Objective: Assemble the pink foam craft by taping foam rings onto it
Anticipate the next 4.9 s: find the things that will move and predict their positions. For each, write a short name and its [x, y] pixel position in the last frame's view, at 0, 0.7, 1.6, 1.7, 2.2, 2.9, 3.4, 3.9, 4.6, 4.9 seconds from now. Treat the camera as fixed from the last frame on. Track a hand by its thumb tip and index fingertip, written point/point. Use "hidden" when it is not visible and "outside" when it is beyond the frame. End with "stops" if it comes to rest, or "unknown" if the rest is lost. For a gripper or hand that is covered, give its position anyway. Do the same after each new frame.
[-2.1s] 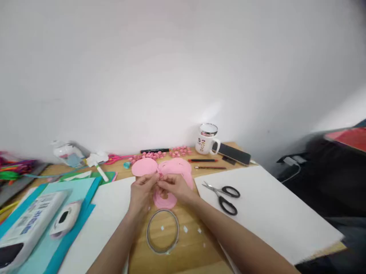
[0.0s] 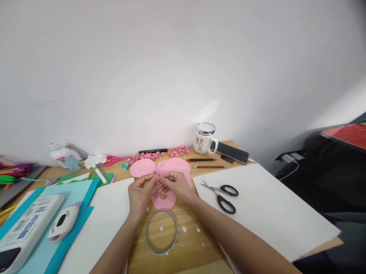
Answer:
right hand: [160, 178]/[160, 183] [161, 177]/[160, 181] [162, 179]/[165, 181] [163, 178]/[165, 180] [164, 178]/[165, 176] [163, 178]/[163, 178] [163, 178]/[163, 180] stops

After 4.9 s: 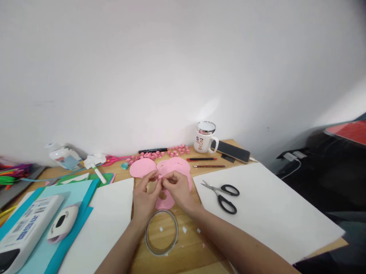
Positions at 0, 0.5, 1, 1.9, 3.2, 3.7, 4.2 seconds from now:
small pink foam flower: [160, 178] [161, 180] [162, 178] [159, 179] [152, 179] [153, 179] [147, 175]
roll of white tape: [162, 232] [162, 232] [162, 232] [162, 232] [163, 229] [151, 210] [144, 203]
left hand: [160, 181]/[157, 172] [162, 180]/[159, 170] [163, 180]/[160, 172] [160, 181]/[161, 175] [154, 179]/[156, 172] [155, 179]/[155, 175] [147, 176]/[146, 174]
right hand: [163, 180]/[163, 181] [164, 180]/[164, 183] [162, 179]/[164, 182] [163, 184]/[162, 185] [168, 209]/[166, 205] [157, 191]/[158, 193] [157, 189]/[150, 187]

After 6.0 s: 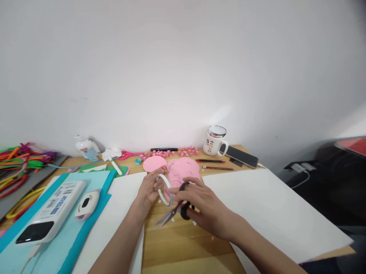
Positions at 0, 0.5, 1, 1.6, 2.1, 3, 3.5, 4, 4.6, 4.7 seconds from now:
small pink foam flower: hidden [164, 170] [165, 171] [168, 171] [169, 172] [170, 172] [174, 176] [173, 178] [176, 175] [177, 176]
roll of white tape: hidden [164, 190] [165, 190] [166, 194] [166, 196] [167, 199] [169, 204] [166, 205] [168, 200] [168, 200]
black-handled scissors: [178, 207] [180, 219] [190, 218] [187, 198] [191, 202] [192, 212] [214, 194] [215, 191] [222, 189] [222, 189]
right hand: [192, 205]/[176, 205] [190, 210]/[177, 213] [197, 215]/[188, 210] [189, 208]/[181, 194] [193, 208]/[186, 203] [194, 233]/[197, 215] [225, 196]/[212, 193] [217, 189]/[213, 194] [207, 186]/[209, 194] [200, 185]/[201, 190]

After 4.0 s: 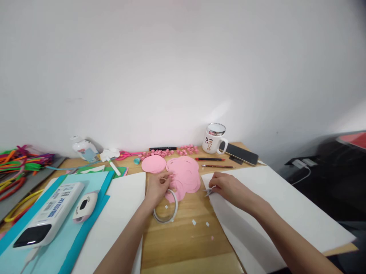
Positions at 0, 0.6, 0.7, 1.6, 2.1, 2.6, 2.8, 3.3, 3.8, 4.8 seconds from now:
small pink foam flower: [172, 177] [174, 175] [176, 175] [178, 180] [180, 179] [180, 181] [181, 181] [180, 181] [182, 181] [180, 177]
black-handled scissors: [214, 190] [222, 188] stops
left hand: [175, 178]/[175, 175] [174, 177]/[176, 172] [175, 177]/[177, 173] [181, 181]/[181, 177] [181, 180]/[181, 176] [182, 182]/[182, 178] [182, 183]/[183, 179] [183, 182]/[183, 178] [182, 184]/[185, 180] [182, 178]/[182, 173]
right hand: [216, 187]/[212, 193] [206, 185]/[208, 193] [198, 184]/[200, 189] [184, 177]/[186, 178] [184, 177]/[186, 183] [184, 182]/[185, 187] [184, 182]/[186, 188] [185, 183]/[185, 187] [184, 185]/[185, 182] [188, 177]/[190, 176]

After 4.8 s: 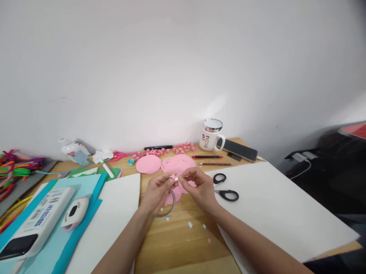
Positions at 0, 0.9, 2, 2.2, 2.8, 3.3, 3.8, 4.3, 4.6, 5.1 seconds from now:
small pink foam flower: [174, 179] [175, 179] [176, 184] [176, 184] [176, 185] [167, 175] [173, 179] stops
left hand: [176, 180]/[176, 175] [176, 181]/[176, 177] [174, 185]/[181, 181] [175, 186]/[181, 181] [176, 187]/[182, 183] [169, 177]/[168, 171] [173, 181]/[173, 176] stops
right hand: [182, 179]/[184, 178] [178, 178]/[180, 178] [178, 184]/[179, 188] [179, 186]/[178, 189] [179, 188]/[179, 191] [181, 189]/[181, 186] [180, 181]/[177, 180] [181, 182]/[177, 184] stops

